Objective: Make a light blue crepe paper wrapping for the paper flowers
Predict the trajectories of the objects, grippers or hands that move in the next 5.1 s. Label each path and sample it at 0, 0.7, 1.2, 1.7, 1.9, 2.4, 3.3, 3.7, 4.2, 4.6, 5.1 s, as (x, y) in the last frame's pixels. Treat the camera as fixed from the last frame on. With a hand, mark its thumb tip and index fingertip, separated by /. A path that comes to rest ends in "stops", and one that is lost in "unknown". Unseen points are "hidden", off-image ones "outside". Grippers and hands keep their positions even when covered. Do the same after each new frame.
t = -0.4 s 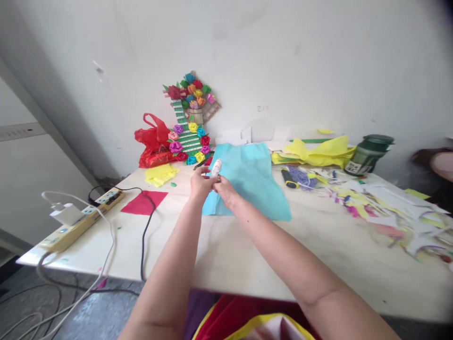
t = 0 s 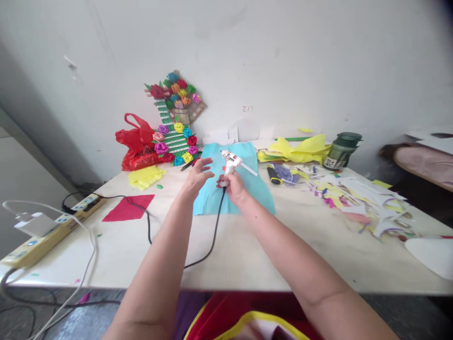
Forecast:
white hot glue gun: (231, 162) (239, 165) (241, 166) (243, 166) (244, 166) (249, 169) (265, 168) (269, 170) (265, 171) stops
light blue crepe paper sheet: (232, 179) (232, 179) (225, 174) (226, 170) (225, 169) (225, 172) stops
left hand: (214, 175)/(214, 161) (237, 193)/(234, 179) (239, 202)/(235, 179) (238, 196)/(235, 174) (238, 194)/(234, 172) (235, 193)/(235, 180) (230, 204)/(234, 194) (229, 205)/(235, 195) (228, 205)/(235, 195) (228, 205)/(235, 195) (227, 184)/(224, 176)
right hand: (221, 175)/(223, 170) (230, 173)/(233, 175) (232, 174)/(234, 174) (235, 173)/(237, 174) (237, 175)/(238, 175) (241, 177)/(242, 175) (254, 172)/(255, 170) (258, 173)/(260, 173) (253, 176)/(256, 175) stops

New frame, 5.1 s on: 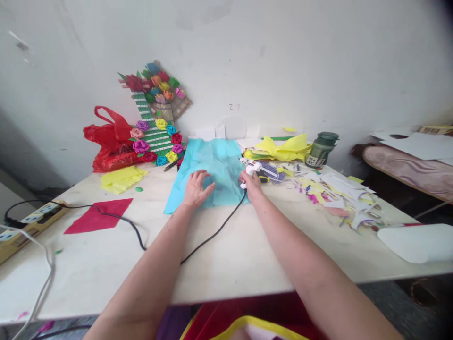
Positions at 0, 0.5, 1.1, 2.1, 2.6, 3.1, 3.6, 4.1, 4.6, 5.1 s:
white hot glue gun: (251, 168) (248, 164) (246, 165) (251, 165) (247, 165) (247, 164) (247, 164) (249, 165) (251, 164) (238, 166)
left hand: (213, 184)/(211, 176) (206, 179)/(194, 176) (185, 179)/(177, 178) (173, 180)/(168, 182) (173, 181)/(168, 178) (223, 185)/(221, 174) (222, 187)/(220, 174) unknown
right hand: (241, 171)/(243, 172) (239, 168)/(240, 169) (238, 169)/(238, 170) (242, 166)/(243, 167) (239, 169)/(239, 169) (240, 167)/(239, 168) (240, 167)/(240, 168) (241, 167)/(241, 168) (242, 164)/(242, 166) (231, 172)/(232, 172)

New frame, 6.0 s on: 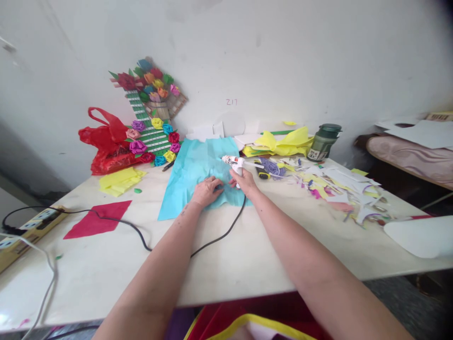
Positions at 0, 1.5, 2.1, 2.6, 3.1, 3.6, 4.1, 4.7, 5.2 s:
white hot glue gun: (236, 164) (238, 164) (241, 162) (242, 161) (247, 157) (236, 161) (243, 159) (245, 167) (248, 165)
light blue crepe paper sheet: (205, 174) (206, 173) (206, 173) (206, 173) (207, 169) (207, 166) (207, 168) (207, 166) (206, 164)
left hand: (222, 190)/(222, 186) (217, 205)/(226, 196) (209, 206)/(218, 198) (210, 207)/(220, 199) (209, 183)/(213, 179) (209, 180)/(212, 175) (221, 193)/(219, 183) (222, 184)/(217, 179) (220, 187)/(218, 186)
right hand: (230, 170)/(230, 171) (230, 170)/(231, 171) (233, 168)/(235, 169) (234, 167)/(235, 168) (238, 163)/(237, 162) (231, 176)/(227, 171) (237, 171)/(235, 169) (245, 179)/(241, 179) (246, 178)/(240, 177)

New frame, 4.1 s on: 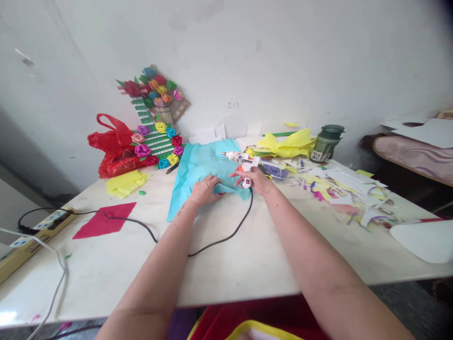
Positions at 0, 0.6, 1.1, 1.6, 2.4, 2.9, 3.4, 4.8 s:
white hot glue gun: (244, 161) (246, 169) (249, 167) (246, 173) (235, 181) stops
left hand: (222, 195)/(221, 184) (224, 186)/(219, 181) (221, 189)/(220, 187) (219, 183)/(215, 190) (216, 179)/(214, 188) (212, 179)/(214, 183) stops
right hand: (238, 173)/(236, 171) (246, 181)/(242, 181) (247, 180)/(241, 179) (249, 187)/(245, 190) (234, 192)/(237, 192) (228, 194)/(233, 192) stops

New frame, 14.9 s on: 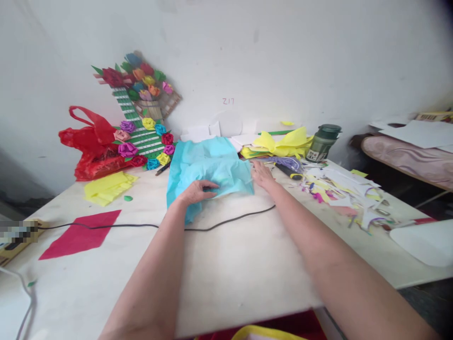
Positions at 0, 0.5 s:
right hand: (254, 169)/(251, 162) (243, 172)/(247, 175)

